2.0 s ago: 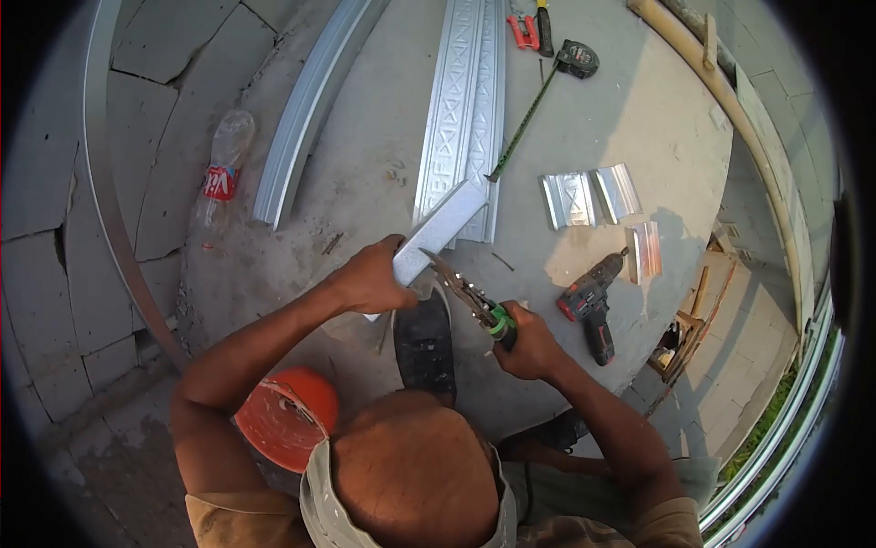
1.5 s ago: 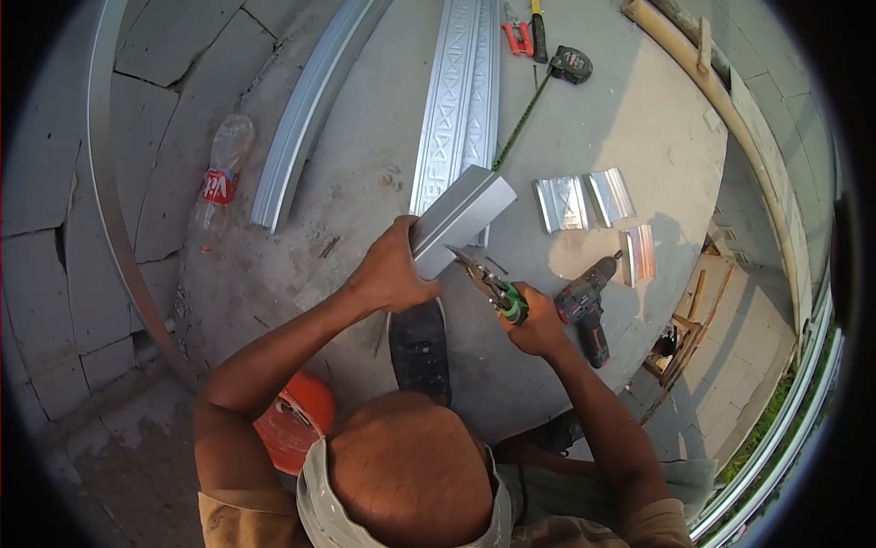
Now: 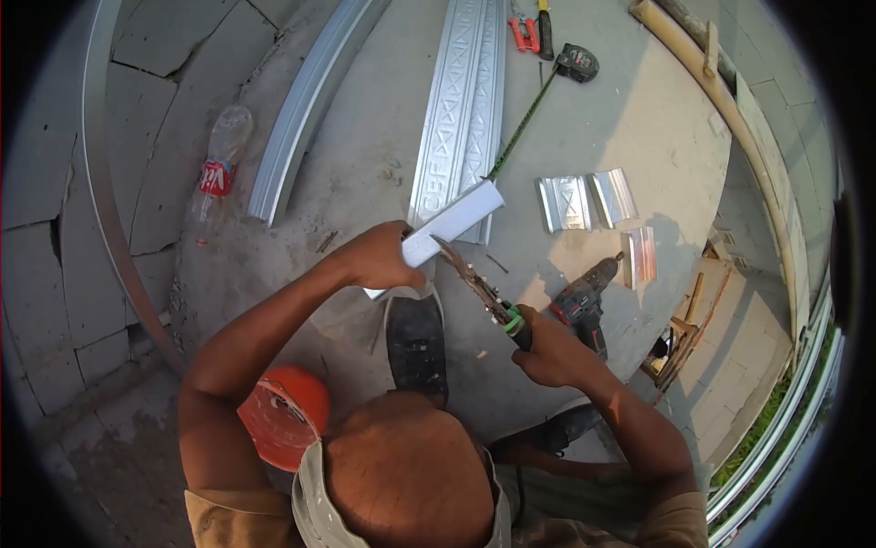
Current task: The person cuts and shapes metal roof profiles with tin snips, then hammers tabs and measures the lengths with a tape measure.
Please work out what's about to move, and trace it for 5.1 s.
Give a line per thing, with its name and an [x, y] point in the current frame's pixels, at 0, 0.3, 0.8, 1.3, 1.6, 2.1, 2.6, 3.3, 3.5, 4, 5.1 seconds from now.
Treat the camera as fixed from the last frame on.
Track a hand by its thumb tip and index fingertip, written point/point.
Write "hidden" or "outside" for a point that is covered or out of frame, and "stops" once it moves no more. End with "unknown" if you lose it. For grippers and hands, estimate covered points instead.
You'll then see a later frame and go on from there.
short silver metal channel piece: [443, 230] [445, 228] [453, 229] [451, 189] [425, 169] [408, 169] [431, 205] [432, 210] [431, 211] [443, 190] [457, 201]
green-handled tin snips: [495, 304] [498, 306] [496, 305] [513, 262] [515, 233] [535, 302] [484, 296] [514, 294] [513, 293] [545, 262] [555, 277]
left hand: [416, 289]/[412, 256] [417, 287]/[417, 244] [424, 294]/[405, 246] [425, 254]/[408, 190] [426, 238]/[413, 191] [393, 240]/[408, 204] [410, 260]/[416, 220] [415, 262]/[413, 215] [414, 263]/[412, 214] [433, 251]/[426, 199] [445, 273]/[452, 243]
right hand: [515, 358]/[516, 318] [509, 356]/[507, 316] [500, 331]/[512, 324] [511, 284]/[531, 278] [550, 273]/[554, 232] [548, 357]/[544, 316] [497, 345]/[509, 334] [507, 341]/[517, 325] [506, 340]/[517, 323] [538, 298]/[549, 280] [543, 311]/[551, 292]

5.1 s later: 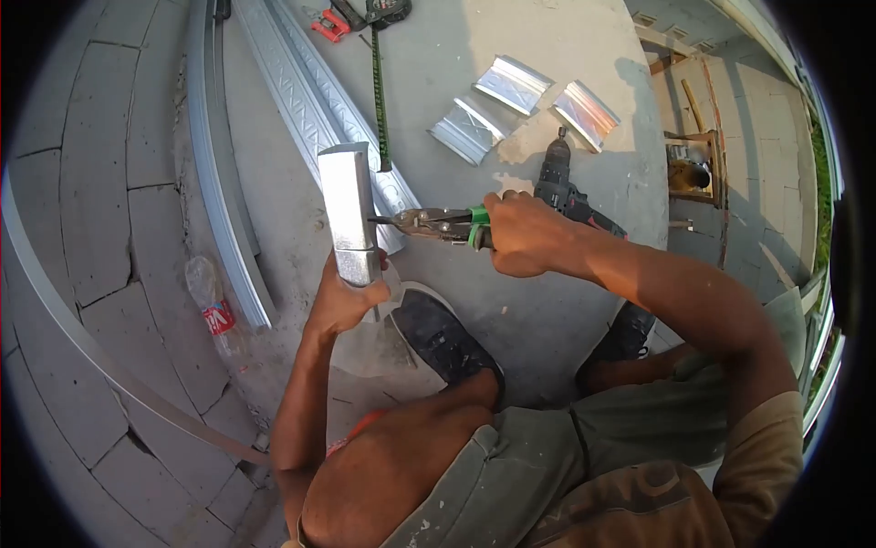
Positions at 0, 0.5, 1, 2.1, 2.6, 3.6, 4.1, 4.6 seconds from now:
short silver metal channel piece: [352, 219] [328, 205] [323, 199] [359, 203] [307, 237] [391, 44] hidden hidden
green-handled tin snips: [454, 225] [436, 177] [443, 171] [473, 178] [497, 216] [505, 288] stops
left hand: [382, 282]/[379, 251] [386, 269]/[376, 225] [382, 254]/[374, 211] [411, 282]/[410, 235] [318, 264]/[341, 222] [247, 170]/[210, 126] unknown
right hand: [505, 245]/[505, 221] [502, 182]/[491, 156] [507, 170]/[500, 136] [535, 188]/[527, 158] [558, 247]/[557, 226] [515, 28]/outside unknown

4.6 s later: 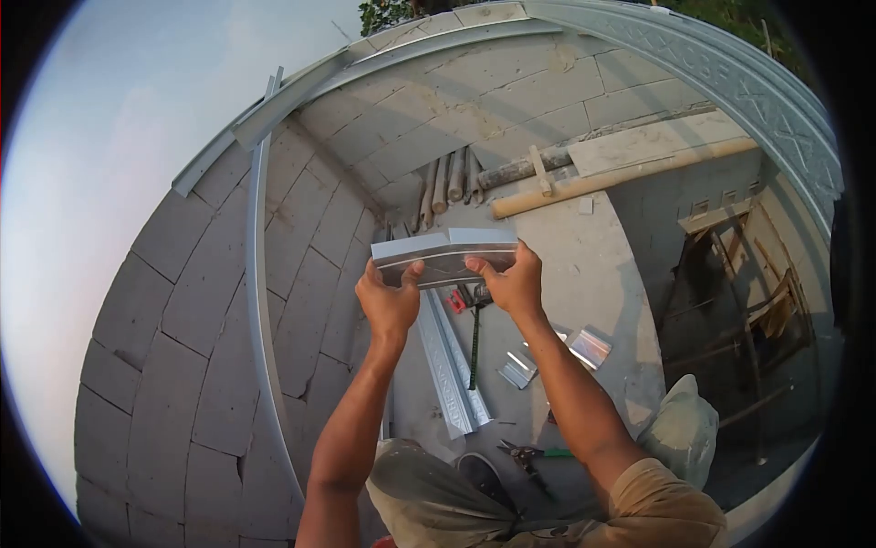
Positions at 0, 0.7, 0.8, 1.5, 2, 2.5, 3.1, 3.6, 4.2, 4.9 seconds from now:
short silver metal channel piece: [445, 258] [482, 235] [483, 251] [439, 338] [406, 424] [411, 424] [420, 437] [416, 447] [389, 344] [438, 373]
left hand: [420, 260]/[403, 257] [487, 325]/[455, 296] [431, 376]/[393, 333] [406, 413]/[411, 346] [392, 466]/[386, 402] [404, 458]/[390, 404] [411, 464]/[404, 415] [410, 467]/[401, 424] [368, 341]/[367, 320] [438, 407]/[423, 326]
right hand: [468, 261]/[492, 250] [508, 236]/[527, 204] [516, 246]/[532, 211] [511, 368]/[491, 227] [457, 443]/[420, 385] [462, 439]/[417, 389] [461, 468]/[432, 420] [446, 475]/[429, 424] [433, 382]/[430, 351] [472, 419]/[468, 359]

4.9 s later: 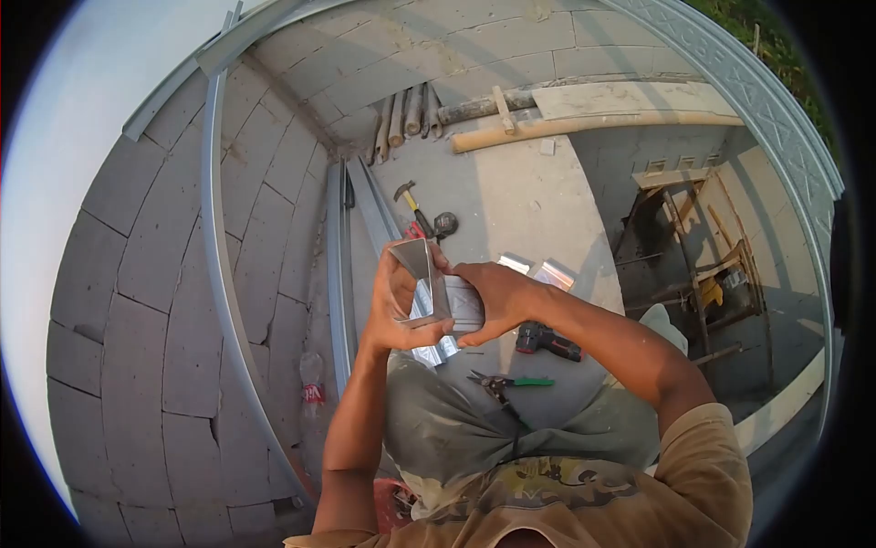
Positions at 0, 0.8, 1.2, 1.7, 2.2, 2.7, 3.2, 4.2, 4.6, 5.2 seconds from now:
short silver metal channel piece: [435, 292] [445, 249] [452, 234] [432, 174] [399, 154] [411, 157] [428, 249] [432, 308] [421, 320] [417, 367]
left hand: [447, 325]/[425, 242] [446, 275]/[421, 268] [443, 241]/[432, 247] [414, 190]/[418, 192] [393, 184]/[390, 181] [451, 229]/[429, 212] [405, 355]/[428, 226] [396, 336]/[397, 290] [390, 351]/[394, 303] [377, 358]/[396, 335]
right hand: [467, 340]/[457, 280] [495, 263]/[493, 218] [478, 244]/[492, 163] [460, 162]/[482, 149] [430, 143]/[447, 122] [456, 143]/[469, 127] [456, 256]/[447, 230] [466, 330]/[445, 279] [462, 347]/[451, 295] [431, 404]/[444, 368]

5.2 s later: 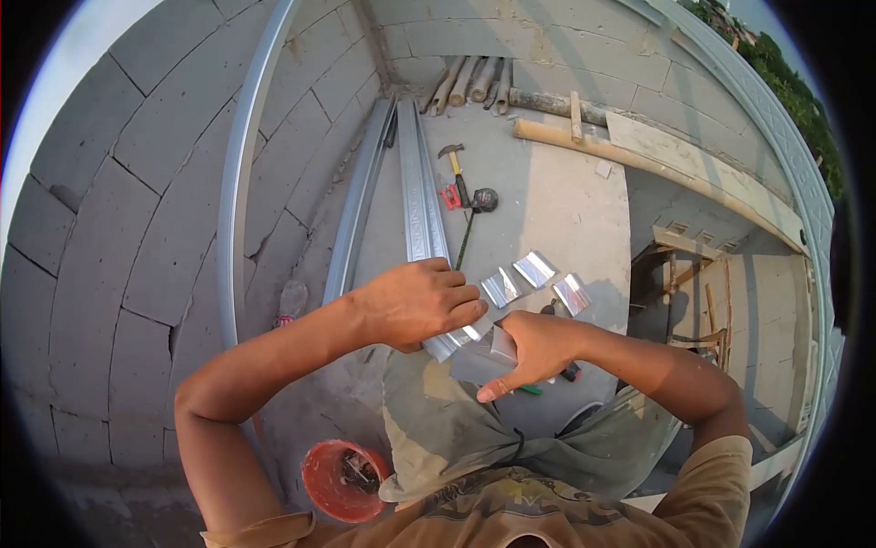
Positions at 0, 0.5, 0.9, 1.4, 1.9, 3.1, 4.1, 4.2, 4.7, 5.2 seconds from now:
short silver metal channel piece: [476, 351] [485, 230] [512, 244] [544, 276] [563, 277] [579, 319] [529, 288] [537, 290] [546, 228] [604, 233]
left hand: [428, 326]/[467, 308] [518, 229]/[457, 187] [534, 290]/[498, 179] [536, 331]/[511, 263] [567, 330]/[564, 225] [544, 359]/[573, 292] [474, 283]/[512, 259] [489, 272]/[517, 261] [597, 247]/[547, 181] [629, 262]/[628, 192]
right hand: [487, 397]/[498, 358] [493, 307]/[514, 253] [526, 342]/[505, 268] [521, 352]/[504, 315] [536, 318]/[521, 268] [613, 366]/[599, 285] [535, 339]/[546, 299] [539, 346]/[538, 315] [530, 313]/[553, 239] [572, 322]/[588, 244]

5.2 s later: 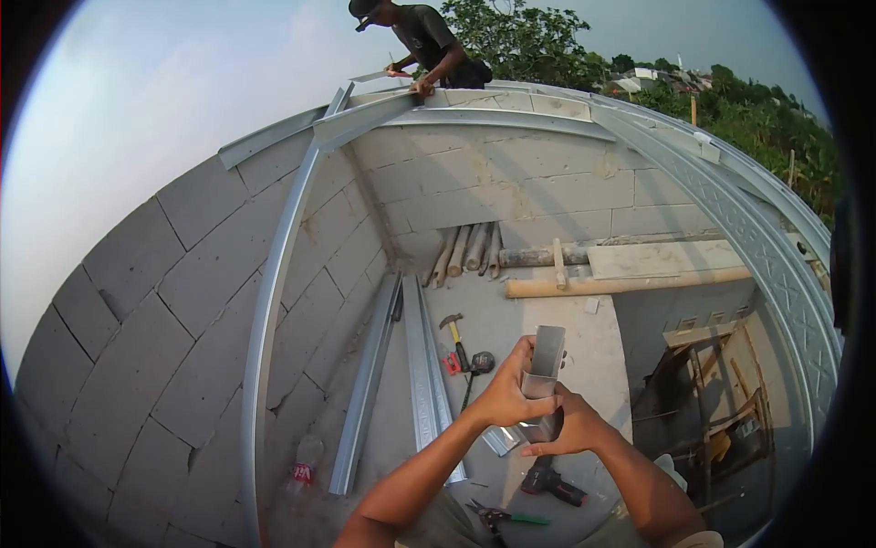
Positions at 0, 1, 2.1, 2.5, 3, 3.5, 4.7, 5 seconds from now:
short silver metal channel piece: [542, 379] [559, 416] [534, 407] [540, 407] [543, 435] [518, 438] [503, 434] [502, 463]
left hand: [558, 398]/[554, 342] [549, 444]/[557, 382] [502, 365]/[539, 417] [518, 437]/[518, 390] [519, 457]/[532, 408] [480, 457]/[496, 421] [470, 453]/[497, 407] [498, 487]/[486, 421]
right hand: [527, 453]/[540, 389] [520, 461]/[518, 434] [568, 389]/[571, 370] [564, 432]/[563, 371] [565, 463]/[555, 410] [530, 470]/[533, 421] [524, 458]/[521, 409] [523, 494]/[518, 423]

